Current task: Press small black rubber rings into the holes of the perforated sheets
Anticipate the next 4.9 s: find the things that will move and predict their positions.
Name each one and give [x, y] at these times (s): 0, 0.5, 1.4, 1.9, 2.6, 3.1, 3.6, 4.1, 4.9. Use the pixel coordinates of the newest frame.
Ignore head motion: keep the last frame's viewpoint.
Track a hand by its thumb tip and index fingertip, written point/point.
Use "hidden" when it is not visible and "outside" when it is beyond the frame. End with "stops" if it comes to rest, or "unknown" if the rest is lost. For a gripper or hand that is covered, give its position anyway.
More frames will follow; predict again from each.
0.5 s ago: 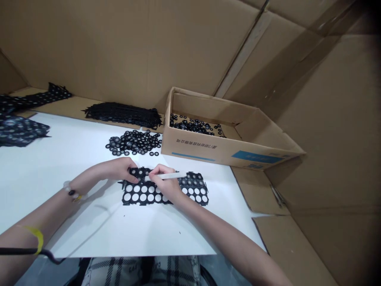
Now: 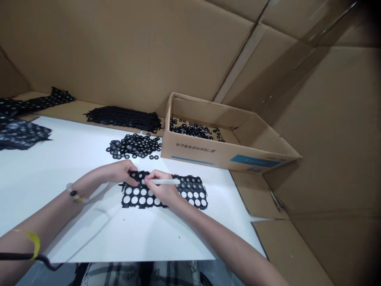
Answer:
black perforated rubber sheet: [163, 191] [162, 192] [162, 191] [162, 191] [163, 192] [163, 191] [163, 192] [163, 192] [150, 194]
white pen: [162, 182] [163, 170] [160, 174] [160, 174] [162, 175] [159, 176] [159, 176] [159, 177] [183, 159]
left hand: [138, 185]/[128, 180] [136, 177]/[129, 180] [136, 174]/[126, 176] [135, 174]/[126, 176] [135, 178]/[128, 177] [133, 183]/[122, 183] [132, 181]/[121, 182] [133, 182]/[121, 182] [115, 175]/[104, 180]
right hand: [147, 180]/[146, 183] [149, 170]/[150, 173] [144, 171]/[145, 175] [144, 172]/[144, 175] [145, 173]/[146, 176] [143, 177]/[142, 180] [143, 177]/[143, 180] [142, 176]/[143, 180] [179, 158]/[173, 163]

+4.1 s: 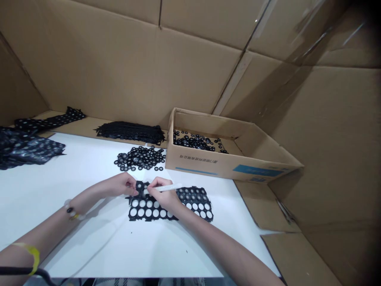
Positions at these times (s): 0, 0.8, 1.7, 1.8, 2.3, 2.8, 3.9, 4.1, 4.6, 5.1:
black perforated rubber sheet: [169, 203] [156, 206] [128, 218] [119, 221] [131, 213] [130, 216] [137, 211] [137, 212] [138, 213] [137, 215]
white pen: [165, 188] [187, 171] [198, 185] [196, 185] [201, 184] stops
small black rubber ring: hidden hidden hidden hidden [165, 179] [166, 183] [127, 151] hidden hidden hidden
left hand: [140, 193]/[129, 194] [123, 187]/[112, 191] [156, 197]/[150, 195] [150, 196]/[145, 194] [163, 183]/[162, 181] [166, 186]/[166, 187] [130, 153]/[133, 160] [132, 156]/[133, 154] [163, 182]/[158, 186] [168, 192]/[155, 195]
right hand: [149, 188]/[149, 191] [184, 170]/[178, 175] [189, 180]/[185, 183] [189, 182]/[182, 181] [173, 182]/[168, 179] [171, 186]/[170, 187] [175, 182]/[177, 184] [173, 184]/[174, 185] [169, 185]/[170, 189] [168, 190]/[170, 191]

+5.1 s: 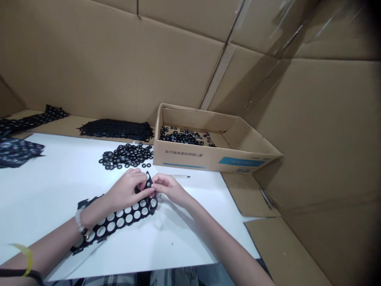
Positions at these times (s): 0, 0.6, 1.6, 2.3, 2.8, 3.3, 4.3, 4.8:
black perforated rubber sheet: [119, 213] [119, 215] [116, 215] [121, 211] [121, 210] [120, 212] [118, 209] [112, 217]
left hand: [152, 187]/[139, 192] [149, 189]/[146, 196] [152, 185]/[146, 196] [151, 181]/[142, 187] [151, 178]/[146, 186] [150, 182]/[147, 190] [151, 181]/[147, 185] [147, 192]/[141, 194]
right hand: [151, 186]/[154, 187] [154, 195]/[156, 196] [151, 192]/[156, 194] [157, 180]/[157, 184] [154, 183]/[155, 182] [152, 190]/[153, 187] [158, 176]/[160, 177] [147, 187]/[147, 184]

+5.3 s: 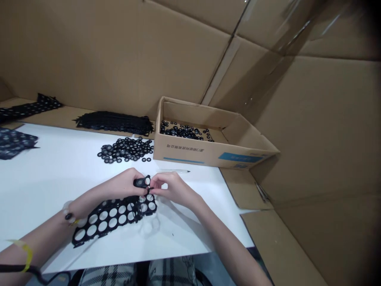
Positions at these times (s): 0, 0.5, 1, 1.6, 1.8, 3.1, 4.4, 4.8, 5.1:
black perforated rubber sheet: [116, 211] [118, 210] [117, 210] [117, 211] [118, 209] [124, 209] [131, 203] [129, 210] [132, 209]
left hand: [147, 192]/[137, 193] [145, 189]/[139, 193] [149, 189]/[142, 195] [146, 190]/[143, 200] [147, 189]/[143, 197] [149, 198]/[141, 199] [143, 170]/[141, 170] [150, 184]/[152, 189] [149, 182]/[153, 187]
right hand: [150, 194]/[151, 191] [150, 190]/[150, 190] [151, 187]/[151, 184] [148, 189]/[148, 188] [149, 186]/[149, 186] [160, 195]/[159, 201] [153, 191]/[157, 185] [154, 185]/[156, 186] [154, 183]/[158, 184]

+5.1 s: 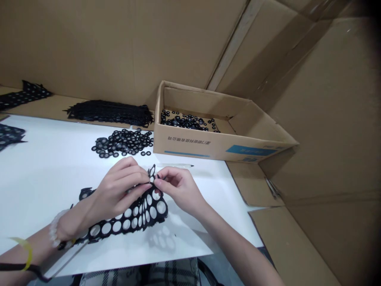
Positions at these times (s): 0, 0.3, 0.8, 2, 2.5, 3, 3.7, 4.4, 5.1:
black perforated rubber sheet: [124, 216] [124, 214] [124, 216] [122, 220] [131, 213] [134, 215] [125, 222] [146, 225] [146, 225]
small black rubber ring: hidden hidden hidden hidden hidden hidden [148, 185] [134, 161] [148, 183]
left hand: [146, 183]/[150, 188] [146, 179]/[148, 187] [146, 178]/[148, 184] [137, 167]/[132, 176] [145, 179]/[136, 197] [150, 187]/[137, 203] [151, 192]/[136, 211] [131, 162]/[130, 179] [142, 191]/[150, 193]
right hand: [150, 184]/[157, 184] [154, 180]/[157, 182] [153, 176]/[157, 184] [158, 204]/[165, 211] [156, 188]/[157, 176] [152, 205]/[155, 189] [145, 203]/[160, 210] [159, 181]/[156, 182] [165, 195]/[156, 198]

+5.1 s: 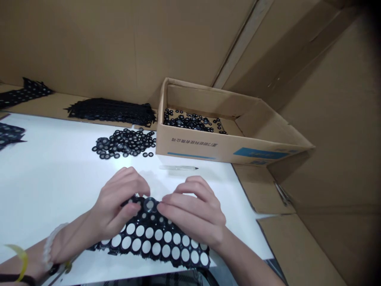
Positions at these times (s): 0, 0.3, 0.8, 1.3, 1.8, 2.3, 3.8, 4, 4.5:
black perforated rubber sheet: [151, 233] [151, 233] [151, 233] [151, 233] [151, 233] [151, 233] [119, 234] [116, 230] [123, 227]
small black rubber ring: [149, 205] [146, 200] [150, 199] [194, 145] [304, 243] [298, 233] [301, 239] stops
left hand: [142, 203]/[151, 202] [144, 191]/[138, 213] [139, 183]/[140, 209] [137, 161]/[137, 174] [149, 180]/[144, 189] [152, 189]/[145, 195] [144, 199]/[152, 182] [156, 188]/[156, 188] [161, 192]/[162, 193]
right hand: [169, 207]/[159, 211] [166, 202]/[159, 207] [155, 199]/[157, 212] [198, 152]/[196, 158] [309, 248]/[313, 258] [299, 235]/[306, 244] [166, 199]/[167, 181] [159, 188]/[161, 173] [162, 190]/[162, 185]

